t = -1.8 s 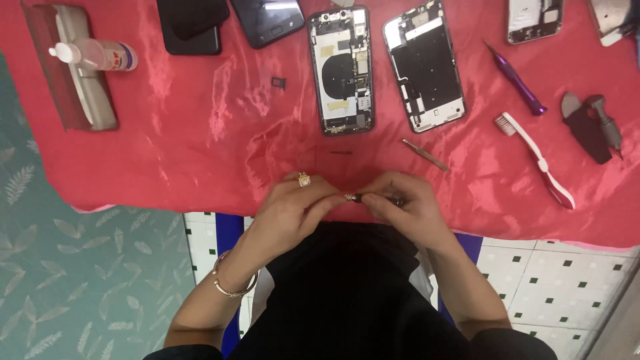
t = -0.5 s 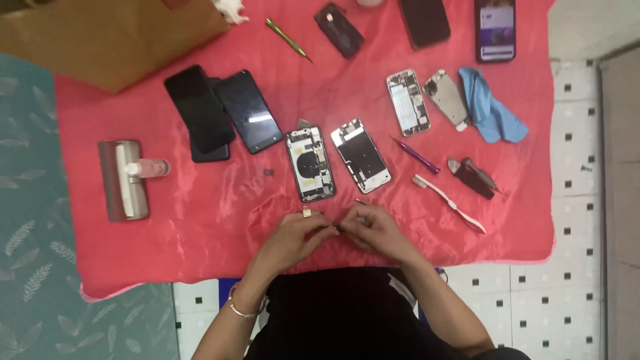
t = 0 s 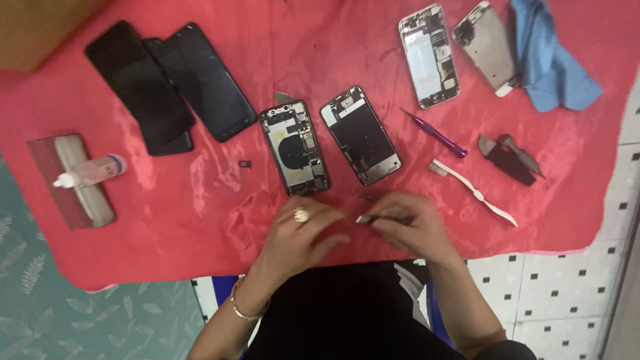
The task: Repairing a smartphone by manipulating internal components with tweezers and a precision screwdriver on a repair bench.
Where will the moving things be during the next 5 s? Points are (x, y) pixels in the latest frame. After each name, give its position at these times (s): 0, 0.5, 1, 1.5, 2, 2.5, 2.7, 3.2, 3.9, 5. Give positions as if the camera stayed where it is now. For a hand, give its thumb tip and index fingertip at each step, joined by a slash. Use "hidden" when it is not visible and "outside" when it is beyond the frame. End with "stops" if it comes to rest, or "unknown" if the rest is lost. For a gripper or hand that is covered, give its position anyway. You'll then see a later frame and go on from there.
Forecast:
black precision screwdriver with silver collar: (382, 218) (416, 166) (412, 163) (409, 162) (397, 200) (361, 239) (355, 241) (347, 242) (348, 250) (341, 261)
left hand: (349, 235)/(345, 215) (304, 186)/(302, 182) (300, 185)/(307, 182) (303, 184)/(309, 183) (309, 212)/(310, 198) (308, 226)/(323, 217) (303, 231)/(318, 221) (304, 236)/(315, 229) (305, 235)/(316, 231) (305, 242)/(314, 237)
right hand: (371, 223)/(368, 211) (409, 167)/(415, 157) (405, 163)/(412, 156) (402, 163)/(406, 157) (387, 200)/(391, 190) (358, 242)/(358, 231) (352, 245)/(351, 234) (344, 246)/(342, 236) (340, 252)/(337, 243) (335, 256)/(333, 256)

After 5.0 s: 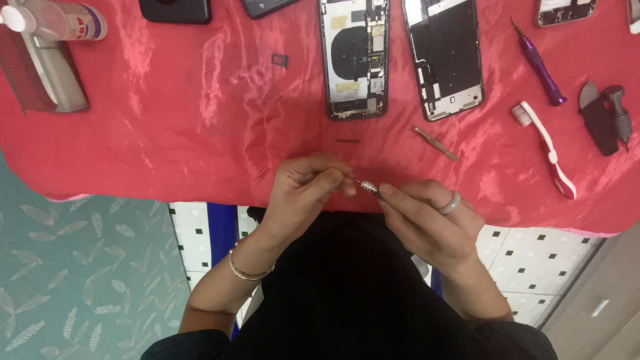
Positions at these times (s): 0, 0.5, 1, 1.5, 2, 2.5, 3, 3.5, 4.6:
black precision screwdriver with silver collar: (386, 199) (394, 205) (402, 216) (406, 213) (406, 203) (399, 191) (395, 189) (394, 195) (396, 197)
left hand: (339, 171)/(350, 167) (344, 182)/(355, 173) (356, 192)/(367, 187) (356, 196)/(362, 192) (352, 193)/(355, 188) (347, 185)/(348, 173) (346, 186)/(345, 173) (343, 188)/(344, 181) (340, 193)/(344, 186)
right hand: (382, 191)/(382, 190) (386, 197)/(390, 194) (394, 210)/(399, 205) (398, 221)/(410, 201) (400, 210)/(401, 190) (399, 196)/(401, 182) (399, 193)/(400, 179) (396, 200)/(398, 187) (387, 197)/(389, 190)

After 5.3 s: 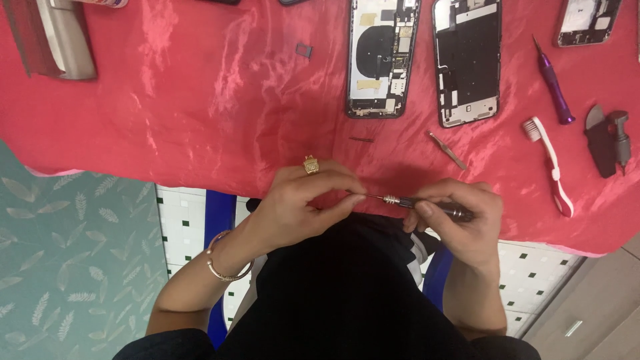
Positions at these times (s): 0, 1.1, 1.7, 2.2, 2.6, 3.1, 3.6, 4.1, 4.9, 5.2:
black precision screwdriver with silver collar: (414, 204) (417, 199) (435, 159) (389, 125) (378, 120) (376, 119) (380, 119) (379, 119) (368, 122) (363, 123)
left hand: (363, 198)/(365, 193) (356, 197)/(355, 179) (351, 132)/(347, 109) (345, 125)/(343, 105) (347, 120)/(341, 103) (332, 105)/(341, 104) (334, 102)/(340, 101) (333, 102)/(342, 102) (320, 103)/(342, 101) (315, 109)/(340, 103)
right hand: (410, 201)/(407, 199) (406, 204)/(410, 192) (424, 157)/(437, 146) (381, 124)/(386, 115) (371, 117)/(375, 110) (369, 117)/(373, 111) (373, 117)/(380, 111) (371, 116)/(378, 110) (363, 117)/(366, 113) (361, 121)/(364, 108)

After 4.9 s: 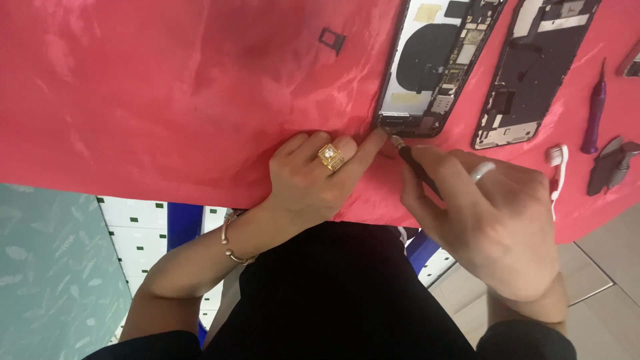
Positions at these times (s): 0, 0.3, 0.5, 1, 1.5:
black precision screwdriver with silver collar: (419, 168) (410, 165) (406, 162) stops
left hand: (357, 131)/(384, 128) (348, 139)/(379, 129) (362, 139)/(379, 132) (347, 142)/(378, 133) (341, 144)/(371, 136)
right hand: (412, 158)/(419, 156) (405, 160)/(414, 146) (407, 154)/(419, 151) (405, 157)/(412, 144) (397, 152)/(426, 169)

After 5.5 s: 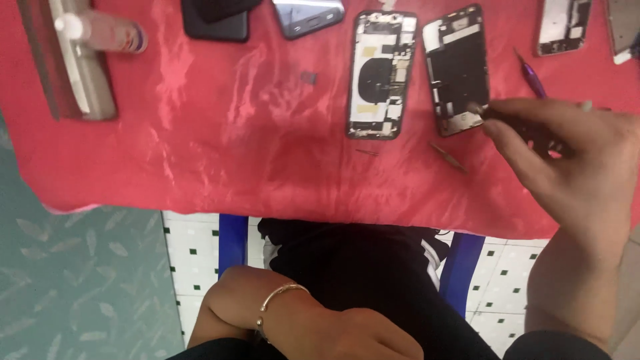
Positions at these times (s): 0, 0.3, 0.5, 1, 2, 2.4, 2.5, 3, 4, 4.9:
black precision screwdriver with silver collar: (512, 122) (544, 134) (531, 132) (526, 109) (500, 148) (472, 166) (467, 169) (457, 203) (461, 224) (458, 221)
left hand: outside outside outside/(525, 353) (357, 158)/(362, 153) (434, 144)/(441, 117) (416, 171)/(425, 150) (412, 172)/(420, 156) (396, 188)/(399, 179) (400, 214)/(406, 205) (398, 217)/(407, 209)
right hand: (486, 117)/(492, 107) (525, 127)/(531, 119) (518, 127)/(524, 118) (511, 106)/(520, 99) (498, 149)/(489, 138) (467, 167)/(454, 159) (462, 169)/(451, 161) (442, 207)/(445, 191) (443, 230)/(453, 209) (437, 225)/(439, 212)

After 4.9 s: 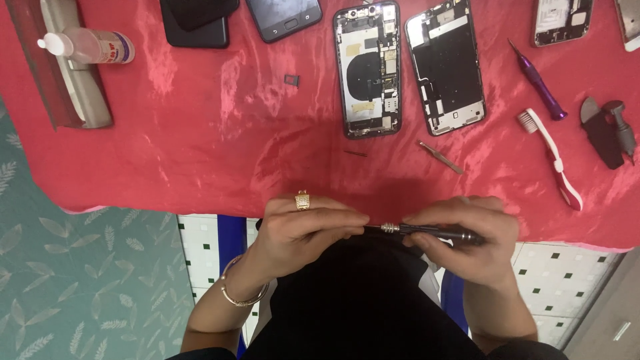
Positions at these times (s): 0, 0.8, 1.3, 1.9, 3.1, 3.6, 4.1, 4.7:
black precision screwdriver with silver collar: (422, 231) (418, 222) (415, 210) (414, 212) (421, 180) (426, 166) (407, 153) (402, 151)
left hand: (359, 227)/(366, 220) (365, 223)/(363, 220) (364, 211)/(360, 202) (355, 203)/(357, 197) (345, 143)/(345, 139) (336, 126)/(354, 129) (345, 121)/(354, 126) (344, 120)/(351, 124)
right hand: (405, 234)/(407, 221) (404, 230)/(407, 211) (409, 216)/(410, 202) (406, 224)/(408, 199) (411, 184)/(420, 174) (413, 165)/(424, 156) (397, 152)/(406, 143) (392, 149)/(400, 144)

